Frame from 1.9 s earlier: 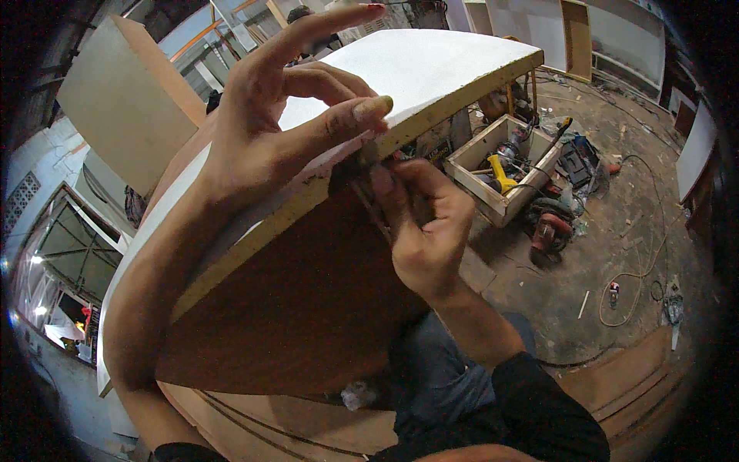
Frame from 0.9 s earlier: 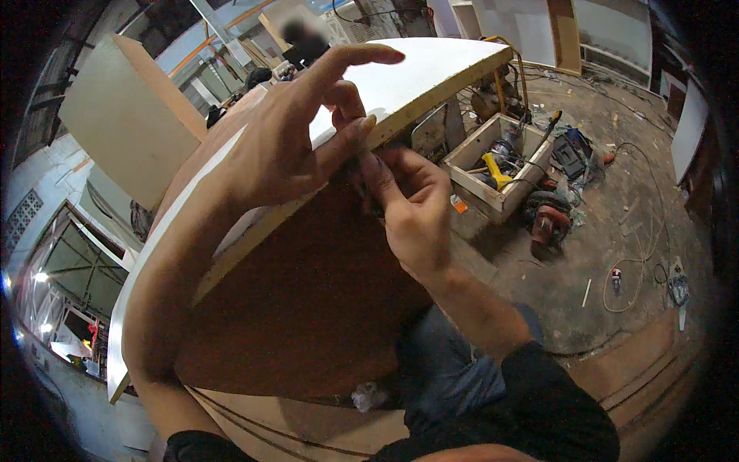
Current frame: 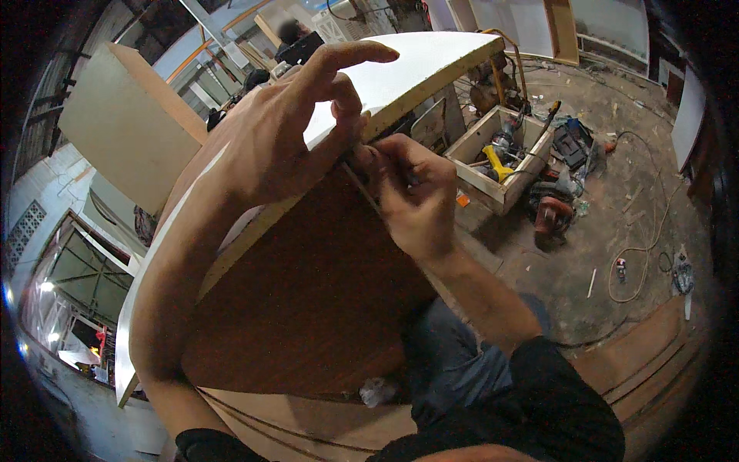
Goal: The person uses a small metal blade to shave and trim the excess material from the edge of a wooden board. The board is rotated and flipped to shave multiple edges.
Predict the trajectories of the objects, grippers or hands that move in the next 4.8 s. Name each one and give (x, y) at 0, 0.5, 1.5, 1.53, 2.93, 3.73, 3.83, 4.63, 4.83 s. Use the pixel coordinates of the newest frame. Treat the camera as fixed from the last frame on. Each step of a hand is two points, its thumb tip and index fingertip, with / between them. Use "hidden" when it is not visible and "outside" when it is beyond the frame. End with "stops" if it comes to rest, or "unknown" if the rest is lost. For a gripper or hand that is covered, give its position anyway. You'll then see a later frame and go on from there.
small metal blade: (358, 147) (359, 143) (350, 147) (350, 147) (349, 134) (354, 137) stops
left hand: (347, 114)/(376, 48) (355, 115)/(360, 47) (356, 118)/(348, 45) (357, 117)/(348, 44) (339, 101)/(322, 51) (342, 103)/(333, 54) (343, 102)/(334, 53) (356, 100)/(340, 55) (357, 100)/(341, 54)
right hand: (360, 153)/(362, 156) (373, 159)/(372, 161) (352, 164)/(347, 167) (351, 164)/(346, 167) (369, 154)/(370, 157) (372, 156)/(374, 154) (372, 157)/(374, 155) (359, 164)/(356, 166) (360, 166)/(358, 164)

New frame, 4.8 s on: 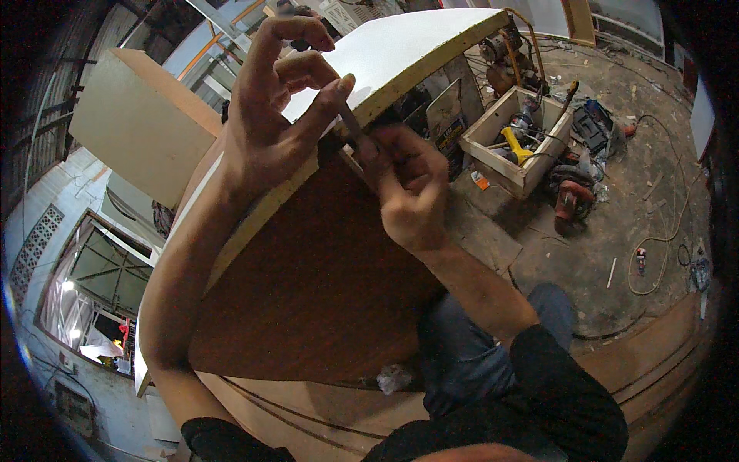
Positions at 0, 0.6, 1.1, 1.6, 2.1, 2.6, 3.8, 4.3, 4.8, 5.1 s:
small metal blade: (351, 122) (350, 121) (350, 118) (351, 123) (347, 112) (345, 115) (339, 119) (332, 139) (339, 122) (339, 121)
left hand: (349, 84)/(328, 38) (322, 80)/(296, 24) (337, 85)/(317, 32) (333, 88)/(304, 36) (316, 74)/(284, 23) (321, 87)/(297, 32) (315, 93)/(292, 46) (316, 107)/(296, 55) (313, 98)/(288, 57) (317, 100)/(291, 55)
right hand: (362, 152)/(359, 150) (373, 147)/(372, 148) (367, 146)/(363, 145) (360, 158)/(356, 152) (368, 131)/(370, 137) (364, 141)/(365, 142) (364, 131)/(372, 134) (361, 151)/(363, 151) (362, 131)/(368, 136) (361, 130)/(368, 134)

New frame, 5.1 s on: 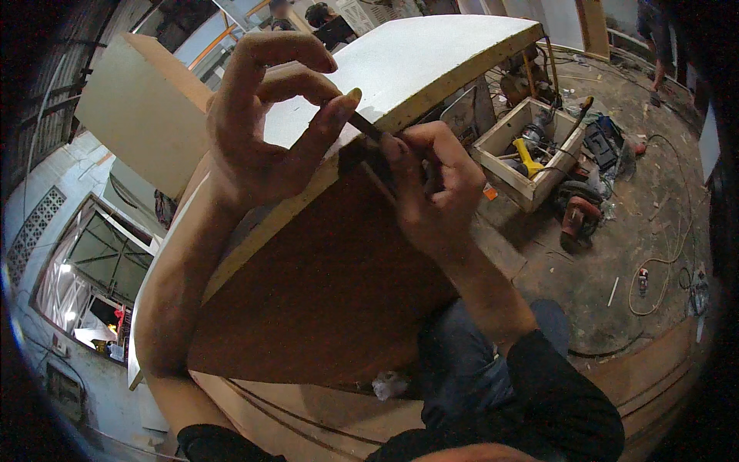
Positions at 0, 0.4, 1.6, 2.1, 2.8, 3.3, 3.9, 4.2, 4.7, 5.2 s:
small metal blade: (366, 127) (366, 131) (368, 135) (367, 141) (371, 138) (371, 138) (369, 143) (374, 134) (419, 128) (395, 128)
left hand: (344, 102)/(320, 49) (346, 106)/(323, 51) (356, 101)/(338, 54) (366, 102)/(357, 53) (373, 92)/(356, 47) (375, 95)/(368, 47) (377, 102)/(385, 45) (381, 100)/(396, 34) (375, 81)/(379, 31) (372, 104)/(369, 37)
right hand: (388, 139)/(395, 143) (389, 143)/(392, 146) (387, 160)/(385, 160) (375, 170)/(372, 172) (372, 169)/(366, 174) (369, 170)/(365, 174) (369, 161)/(360, 166) (366, 151)/(362, 156) (405, 158)/(406, 181) (395, 158)/(402, 156)

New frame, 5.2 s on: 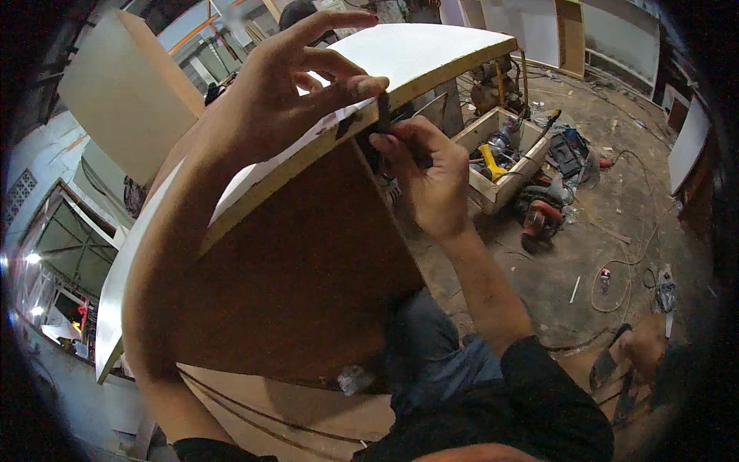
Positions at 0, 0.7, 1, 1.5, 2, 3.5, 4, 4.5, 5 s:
small metal blade: (383, 112) (366, 111) (365, 113) (362, 102) stops
left hand: (370, 87)/(372, 34) (364, 89)/(357, 23) (366, 88)/(352, 22) (363, 79)/(360, 21) (361, 79)/(349, 22) (356, 80)/(337, 35) (351, 79)/(323, 46) (349, 79)/(322, 45) (357, 78)/(331, 40)
right hand: (379, 139)/(385, 139) (377, 130)/(375, 139) (375, 132)/(377, 139) (376, 123)/(380, 132) (370, 119)/(378, 134) (373, 126)/(376, 137) (376, 132)/(377, 136) (372, 128)/(378, 142) (375, 121)/(383, 136)

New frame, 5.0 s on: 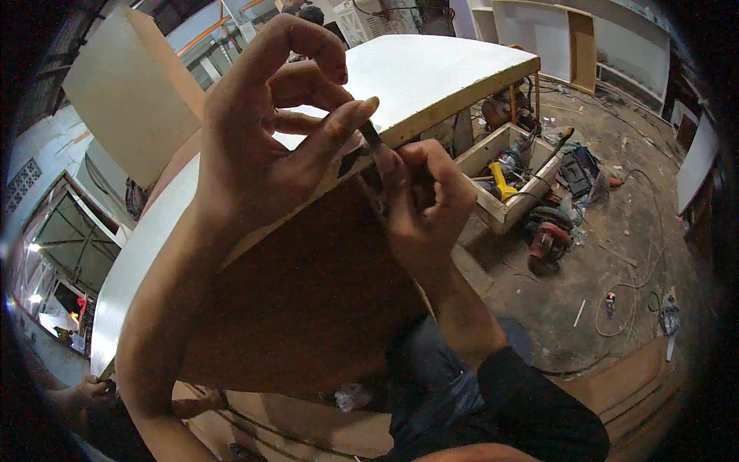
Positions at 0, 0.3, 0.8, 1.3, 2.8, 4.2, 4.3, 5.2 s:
small metal blade: (371, 135) (371, 136) (364, 139) (361, 140) (363, 130) (328, 167) (330, 167) (329, 159)
left hand: (366, 105)/(335, 57) (360, 104)/(325, 64) (366, 111)/(323, 76) (360, 110)/(320, 79) (354, 111)/(339, 47) (336, 175)/(265, 126) (335, 170)/(281, 130) (328, 178)/(250, 104)
right hand: (385, 153)/(393, 169) (384, 156)/(395, 171) (381, 166)/(391, 179) (371, 162)/(382, 188) (381, 153)/(389, 175) (357, 122)/(336, 131) (352, 127)/(334, 135) (345, 124)/(339, 129)

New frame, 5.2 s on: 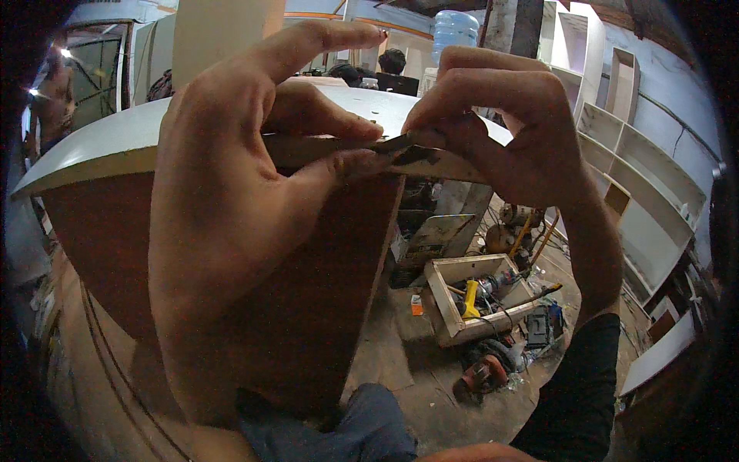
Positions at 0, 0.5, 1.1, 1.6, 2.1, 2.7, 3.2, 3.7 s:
small metal blade: (391, 146) (396, 147) (396, 146) (401, 150) (400, 151) (406, 157) (399, 153) hidden
left hand: (379, 161)/(369, 34) (362, 153)/(364, 52) (362, 154)/(358, 49) (404, 160)/(379, 52) (402, 160)/(381, 50) (371, 155)/(354, 64) (373, 152)/(348, 60) (384, 178)/(362, 54)
right hand: (424, 129)/(419, 127) (424, 130)/(419, 128) (423, 124)/(421, 123) (433, 137)/(431, 135) (429, 133)/(436, 122) (445, 151)/(453, 137) (428, 154)/(409, 132) (452, 165)/(411, 153)

